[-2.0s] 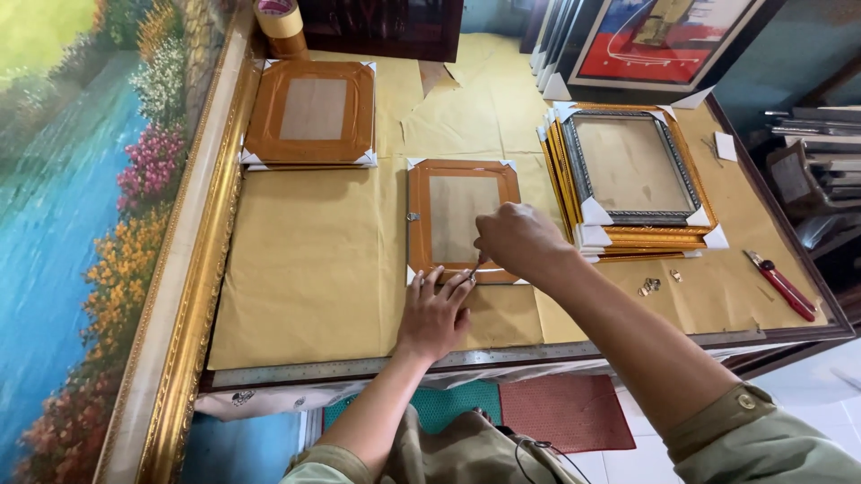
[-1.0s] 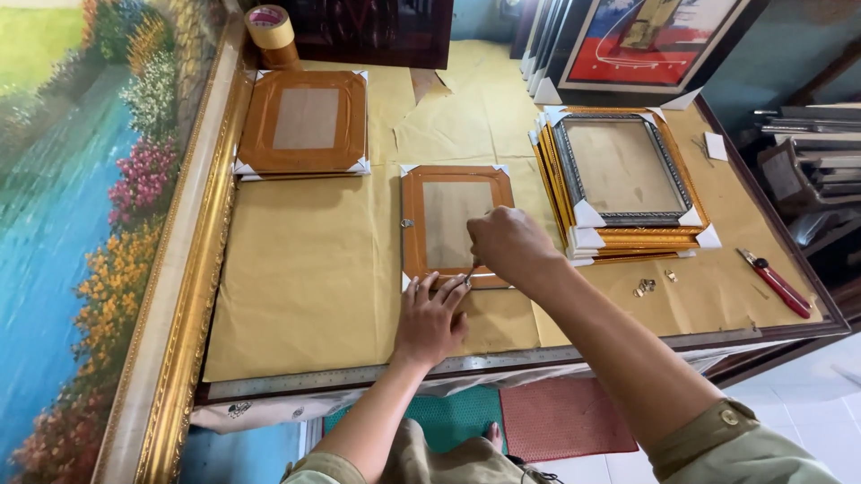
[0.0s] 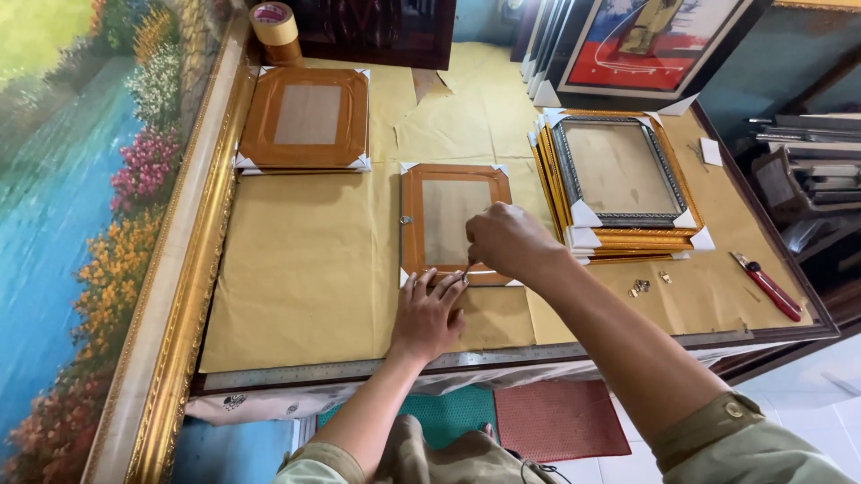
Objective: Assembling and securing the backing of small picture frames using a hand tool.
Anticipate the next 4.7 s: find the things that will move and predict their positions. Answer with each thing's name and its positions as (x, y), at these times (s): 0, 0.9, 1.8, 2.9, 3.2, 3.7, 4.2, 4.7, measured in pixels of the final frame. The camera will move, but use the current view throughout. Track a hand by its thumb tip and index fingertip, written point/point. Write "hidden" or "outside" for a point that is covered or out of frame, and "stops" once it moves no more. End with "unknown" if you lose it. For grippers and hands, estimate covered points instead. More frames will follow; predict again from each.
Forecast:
right hand: (473, 258)/(481, 251) (472, 258)/(476, 243) (463, 244)/(468, 235) (473, 259)/(474, 245) (469, 257)/(450, 241) (474, 244)/(473, 246) (473, 257)/(458, 210) (474, 258)/(480, 244)

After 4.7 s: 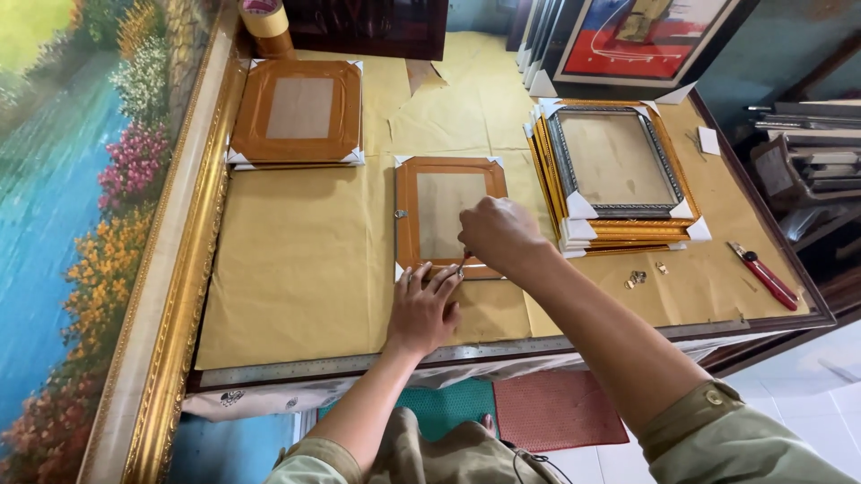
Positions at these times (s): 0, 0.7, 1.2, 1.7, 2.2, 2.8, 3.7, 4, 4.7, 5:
right hand: (470, 252)/(475, 238) (468, 228)/(493, 231) (487, 239)/(478, 246) (458, 232)/(476, 230) (461, 252)/(461, 245) (467, 245)/(478, 235) (482, 243)/(487, 236) (471, 239)/(468, 241) (446, 227)/(477, 244) (460, 240)/(464, 232)

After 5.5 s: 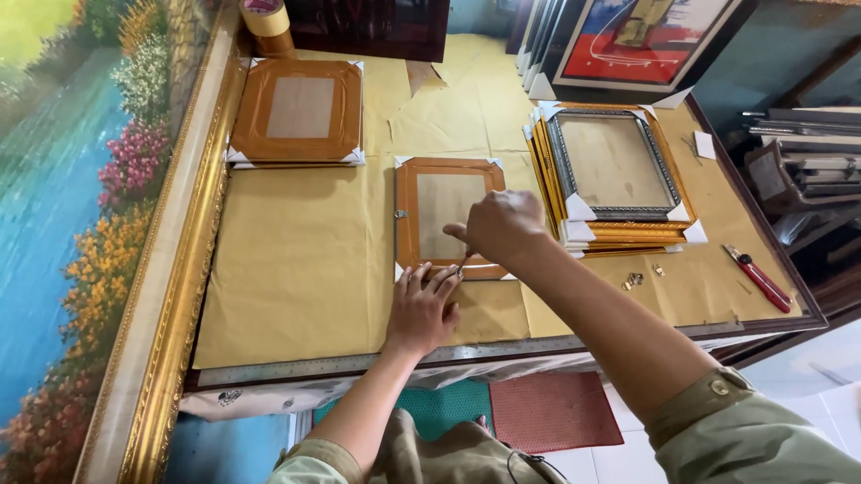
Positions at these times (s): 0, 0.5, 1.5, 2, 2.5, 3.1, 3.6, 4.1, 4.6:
right hand: (451, 235)/(487, 231) (473, 242)/(472, 243) (460, 249)/(458, 260) (466, 244)/(478, 231) (462, 241)/(448, 232) (467, 251)/(476, 237) (472, 258)/(457, 185) (470, 245)/(478, 233) (459, 262)/(459, 180)

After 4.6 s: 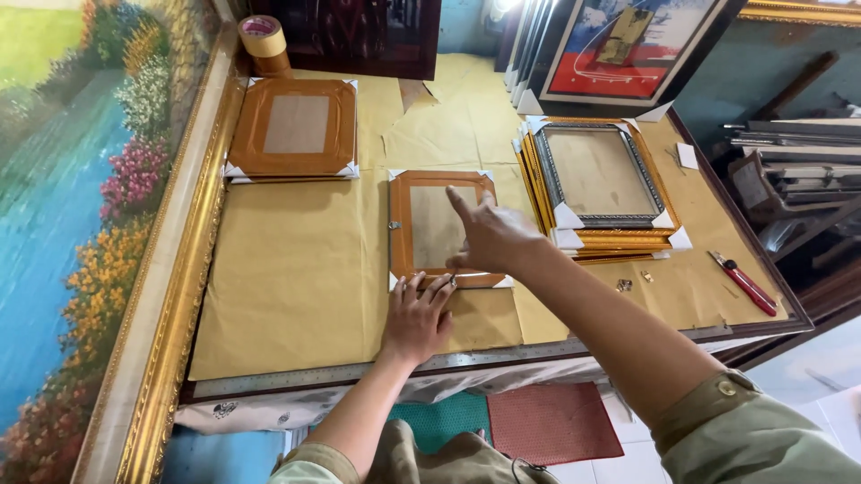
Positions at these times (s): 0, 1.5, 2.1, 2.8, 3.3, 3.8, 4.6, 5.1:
right hand: (449, 270)/(448, 190) (464, 256)/(468, 245) (464, 242)/(485, 241) (464, 253)/(438, 213) (459, 253)/(470, 244) (457, 271)/(433, 203) (469, 273)/(452, 209) (470, 260)/(474, 230)

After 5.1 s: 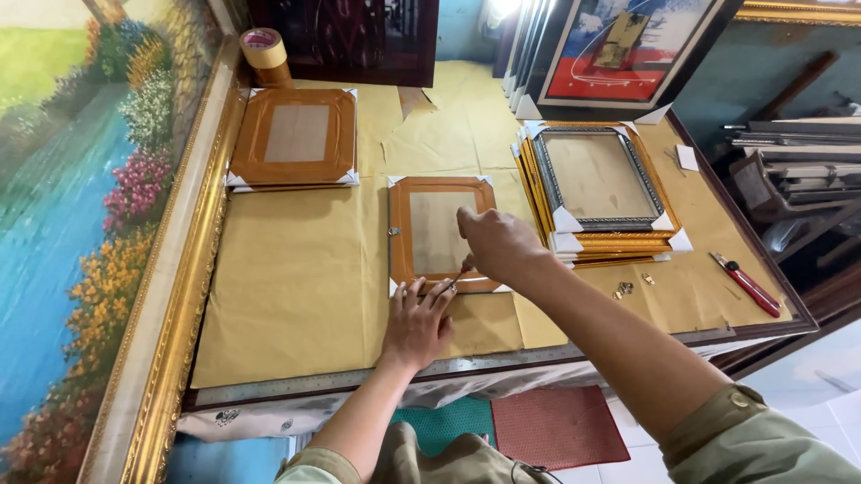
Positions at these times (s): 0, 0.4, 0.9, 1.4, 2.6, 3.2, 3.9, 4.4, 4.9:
red and black handled screwdriver: (468, 263) (462, 264) (461, 265) (473, 238) (437, 266) (443, 254) (446, 248) (441, 251) (453, 248)
right hand: (469, 265)/(472, 235) (463, 277)/(437, 216) (463, 255)/(463, 226) (481, 223)/(497, 222) (445, 283)/(460, 285) (447, 277)/(450, 275) (443, 281)/(453, 275) (449, 277)/(456, 275) (447, 285)/(459, 274)

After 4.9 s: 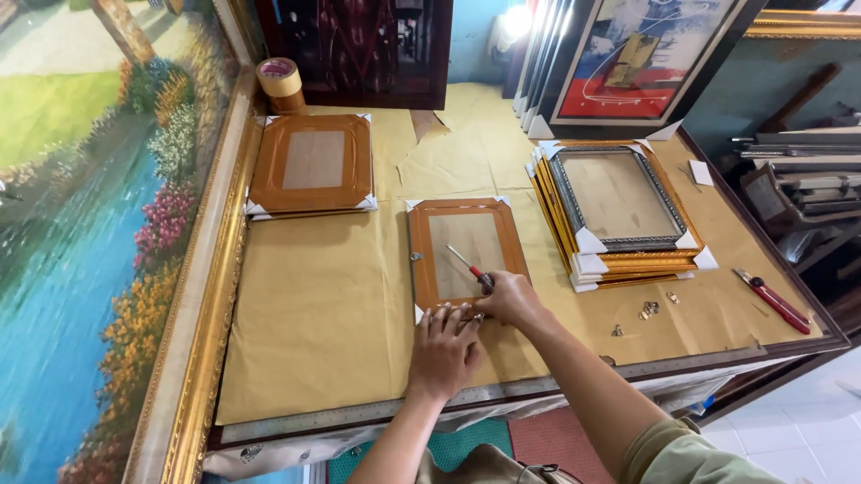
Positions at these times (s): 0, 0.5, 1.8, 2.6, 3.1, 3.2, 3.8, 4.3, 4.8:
red and black handled screwdriver: (478, 273) (467, 272) (640, 309) (581, 306) (507, 334) (531, 332) (715, 302) (722, 301) (587, 305)
small metal frame hanger: (479, 317) hidden (478, 306) (481, 337) (480, 368) (501, 362) (680, 315) (664, 307) (664, 307)
left hand: (473, 345)/(477, 324) (473, 345)/(480, 320) (481, 331)/(482, 312) (478, 332)/(478, 333) (481, 364)/(480, 365) (501, 361)/(499, 361) (592, 344)/(589, 347) (528, 350)/(527, 348) (438, 291)/(426, 268)
right hand: (474, 310)/(484, 299) (467, 314)/(476, 296) (627, 331)/(635, 329) (560, 326)/(561, 335) (491, 366)/(496, 362) (512, 363)/(519, 359) (694, 318)/(694, 318) (699, 315)/(696, 310) (568, 335)/(566, 328)

